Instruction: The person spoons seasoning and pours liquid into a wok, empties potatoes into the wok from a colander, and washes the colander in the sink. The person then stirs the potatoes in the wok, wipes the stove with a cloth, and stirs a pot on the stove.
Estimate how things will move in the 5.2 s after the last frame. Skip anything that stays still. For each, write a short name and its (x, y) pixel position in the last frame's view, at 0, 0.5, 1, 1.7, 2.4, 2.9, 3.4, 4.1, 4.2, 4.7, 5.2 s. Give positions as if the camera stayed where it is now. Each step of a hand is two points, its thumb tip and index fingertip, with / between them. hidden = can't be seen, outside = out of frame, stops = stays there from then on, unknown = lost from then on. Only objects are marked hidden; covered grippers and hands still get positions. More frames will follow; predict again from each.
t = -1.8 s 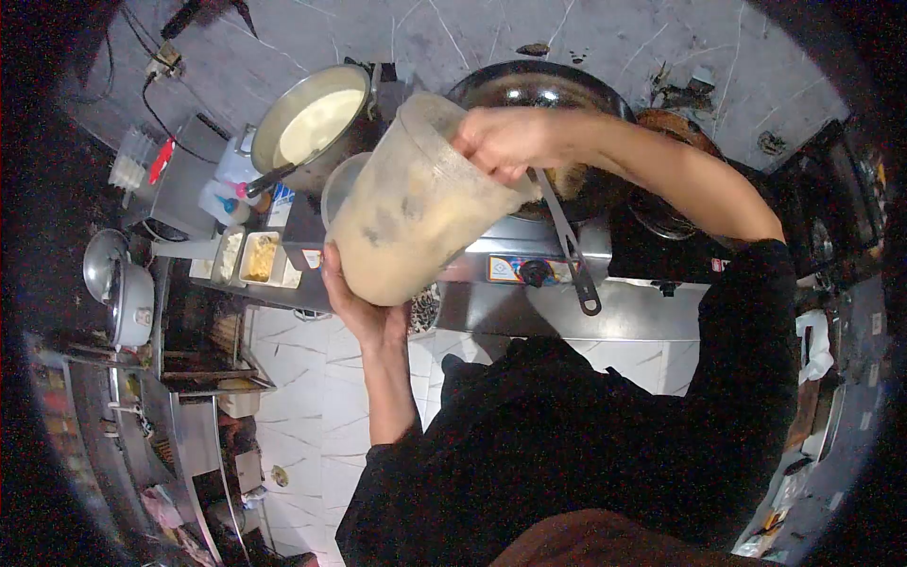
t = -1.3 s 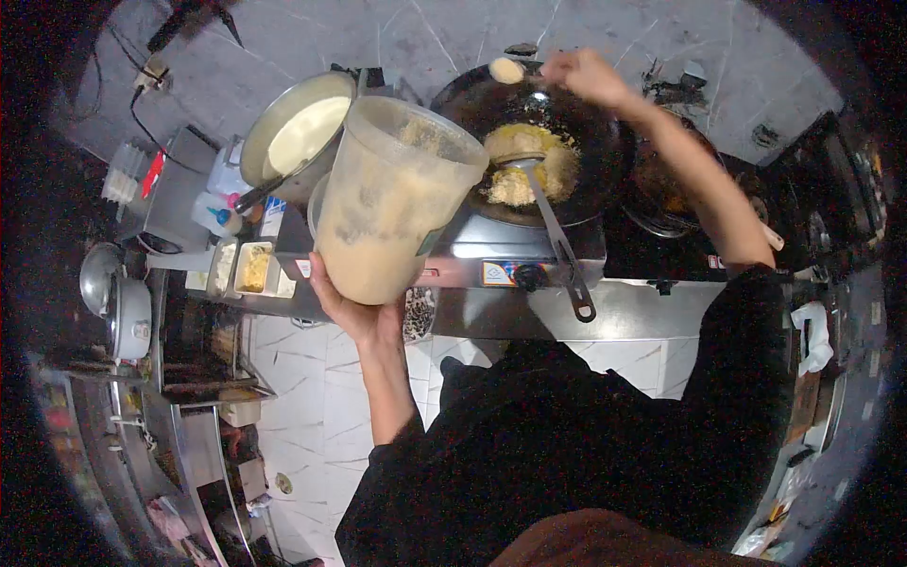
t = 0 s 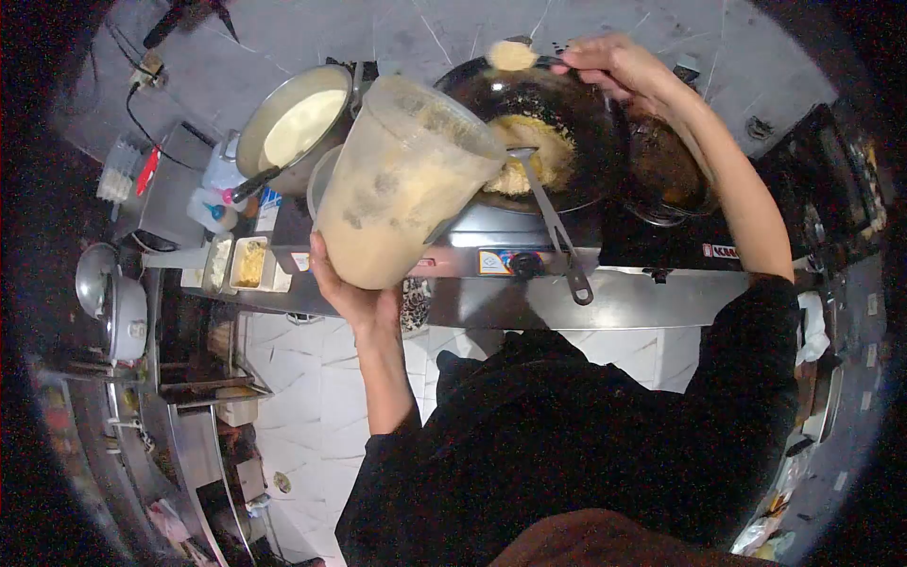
clear plastic seasoning container: (404, 181) (398, 197) (408, 197) (386, 206) (281, 431) (240, 505) (166, 492) (127, 476) (122, 476) (119, 473) (106, 477)
small black spoon: (536, 60) (547, 62) (533, 83) (522, 102) (293, 439) (250, 509) hidden hidden hidden hidden hidden
round translucent container lid: (325, 181) (325, 181) (325, 181) (325, 181) (225, 410) (217, 452) (152, 478) (117, 461) (113, 460) (111, 448) (95, 466)
left hand: (309, 240)/(339, 207) (306, 253)/(334, 220) (311, 255)/(340, 221) (305, 276)/(335, 238) (262, 473)/(260, 438) (250, 538)/(238, 514) (187, 511)/(180, 487) (136, 490)/(133, 476) (131, 492)/(129, 480) (127, 489)/(127, 478) (116, 499)/(111, 483)
right hand: (565, 58)/(562, 66) (577, 71)/(580, 69) (465, 197)/(459, 194) (549, 110)/(547, 106) (235, 477)/(208, 476) (200, 475)/(206, 462) (157, 496)/(146, 493) (119, 476)/(106, 478) (116, 479)/(104, 476) (100, 470)/(99, 460) (102, 461)/(104, 459)

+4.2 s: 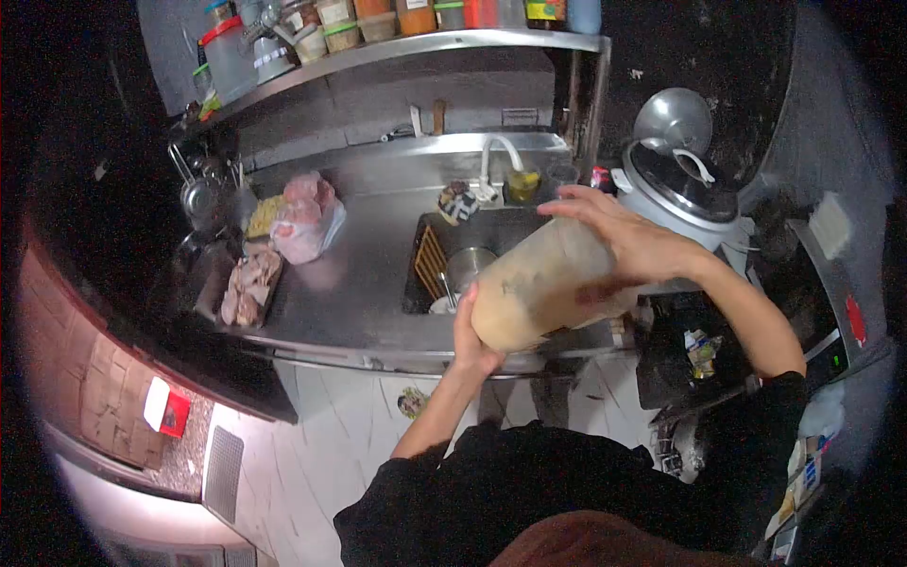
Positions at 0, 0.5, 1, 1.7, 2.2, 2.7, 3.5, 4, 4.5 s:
clear plastic seasoning container: (546, 283) (495, 222) (438, 138) outside outside (425, 4) stops
round translucent container lid: (595, 258) (558, 205) (450, 96) hidden hidden hidden hidden hidden hidden
plastic jug of dark sauce: (584, 14) (584, 14) (584, 14) (584, 14) (584, 14) (584, 14) (601, 11) (659, 166) (613, 203)
red jug cap: hidden hidden hidden hidden hidden hidden hidden (679, 85) (609, 115)
left hand: (469, 286)/(502, 278) (428, 220)/(457, 224) (377, 161)/(420, 149) (396, 6)/(406, 5) (434, 14)/outside outside outside (643, 81)/(642, 96) (615, 118)/(608, 113)
right hand: (585, 300)/(551, 200) (514, 150)/(518, 141) (535, 165)/(530, 171) (616, 192)/(610, 190) (643, 211)/(636, 208) (681, 243)/(676, 240) (732, 299)/(735, 288) (691, 218)/(662, 197) (658, 238)/(640, 232)

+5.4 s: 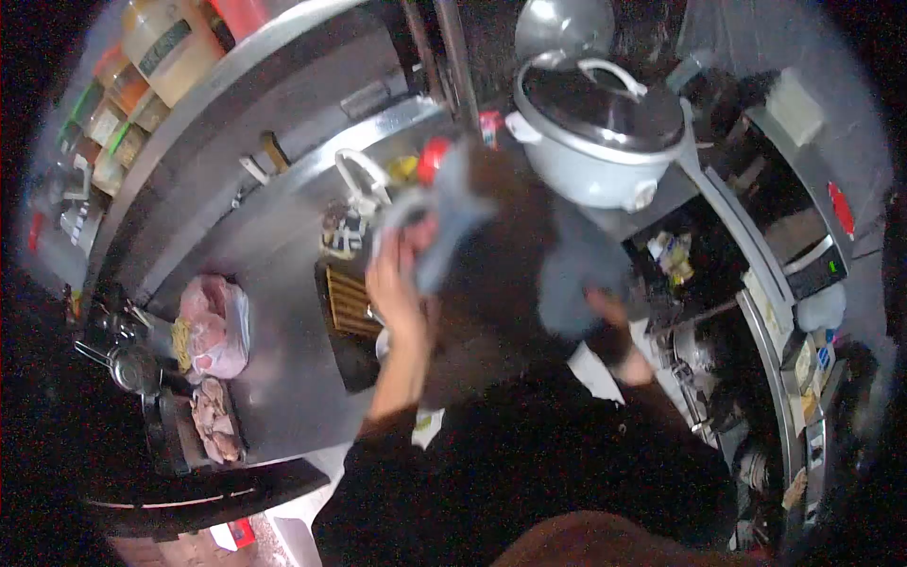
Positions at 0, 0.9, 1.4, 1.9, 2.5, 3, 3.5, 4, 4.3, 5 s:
plastic jug of dark sauce: (503, 248) (492, 277) (509, 248) (526, 267) (577, 262) (696, 412) outside outside (781, 553) hidden
red jug cap: (434, 159) (424, 218) (472, 174) (499, 174) (535, 174) (749, 347) outside hidden hidden hidden
left hand: (380, 235)/(411, 228) (399, 258)/(408, 244) (449, 241)/(459, 228) (464, 298)/(484, 288) (500, 254)/(511, 234) (720, 378)/(707, 397) outside unknown
right hand: (577, 263)/(576, 235) (559, 281)/(544, 260) (574, 245)/(538, 243) (559, 220)/(558, 229) (626, 339)/(643, 317) (719, 474)/(712, 445) outside unknown

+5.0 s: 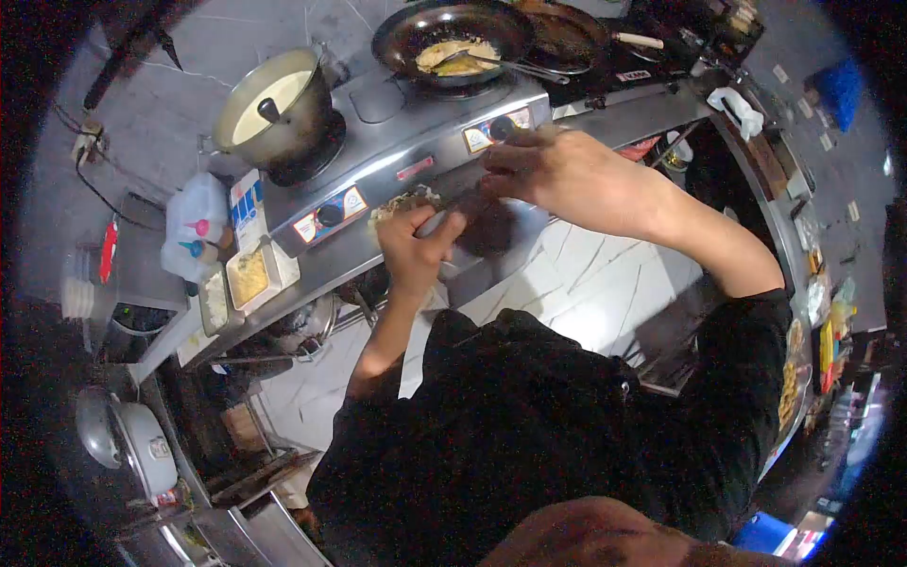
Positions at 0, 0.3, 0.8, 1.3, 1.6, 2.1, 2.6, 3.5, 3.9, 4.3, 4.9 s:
plastic jug of dark sauce: (489, 227) (486, 183) (431, 168) (420, 133) (424, 78) (423, 23) (423, 15) (445, 9) (442, 9) (451, 8) (444, 5)
red jug cap: (526, 200) (569, 133) (524, 154) stops
left hand: (464, 214)/(450, 236) (461, 154)/(452, 165) (407, 146)/(405, 150) (393, 115)/(389, 131) outside/(385, 17) outside outside outside outside outside outside
right hand: (533, 192)/(502, 176) (570, 150)/(567, 119) (546, 157)/(554, 138) (471, 198)/(443, 156) (448, 120)/(423, 93) (461, 12)/(432, 25) outside/(441, 11) (482, 2)/(459, 10) (486, 0)/(454, 15) (490, 2)/(459, 14) (483, 0)/(455, 8)

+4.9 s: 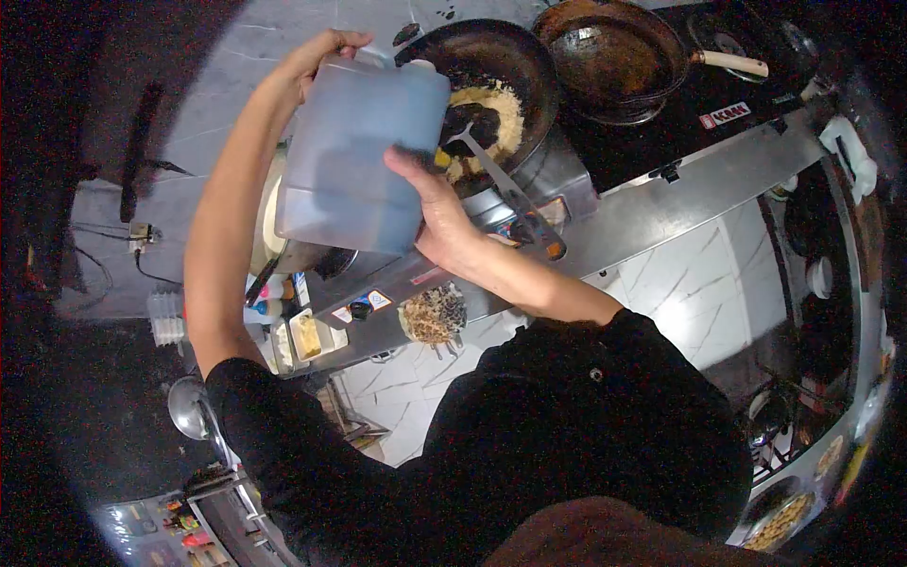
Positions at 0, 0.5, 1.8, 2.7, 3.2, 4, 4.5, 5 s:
plastic jug of dark sauce: (361, 153) (369, 156) (325, 518) (284, 536) (264, 527) (246, 537) (196, 519) (183, 512)
red jug cap: (551, 247) (551, 247) (297, 479) (267, 521) (253, 511) hidden hidden hidden
left hand: (370, 34)/(343, 49) (368, 44)/(338, 61) (294, 517)/(313, 518) (272, 536)/(283, 536) (255, 526)/(266, 530) (236, 533)/(245, 537) (177, 532)/(178, 530) (160, 514)/(164, 520)
right hand: (394, 157)/(380, 150) (405, 169)/(389, 164) (311, 492)/(282, 482) (269, 527)/(263, 522) (251, 514)/(245, 509) (238, 518)/(235, 519) (193, 494)/(186, 493) (186, 455)/(183, 455)

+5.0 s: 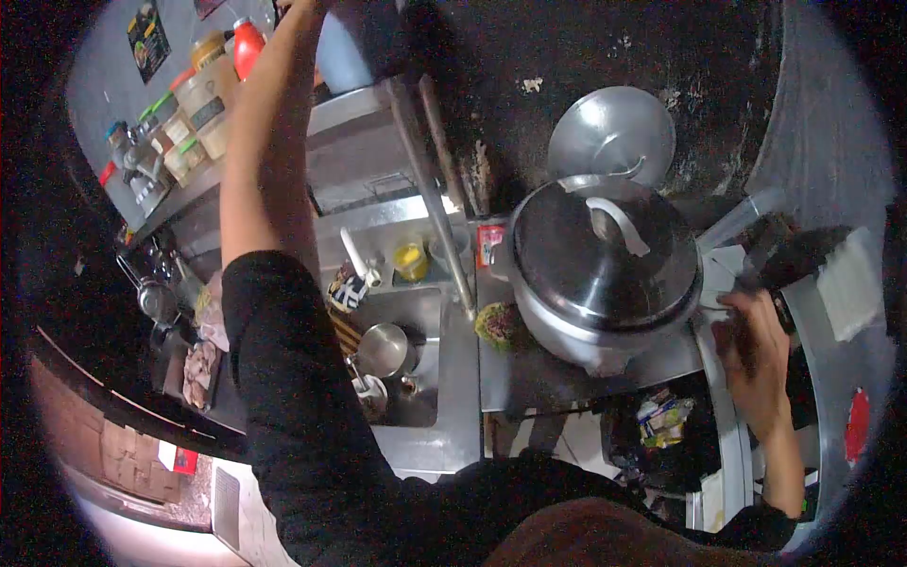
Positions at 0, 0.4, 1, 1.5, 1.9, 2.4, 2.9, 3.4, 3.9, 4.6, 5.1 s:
right hand: (726, 326)/(732, 309) (723, 363)/(729, 337) unknown

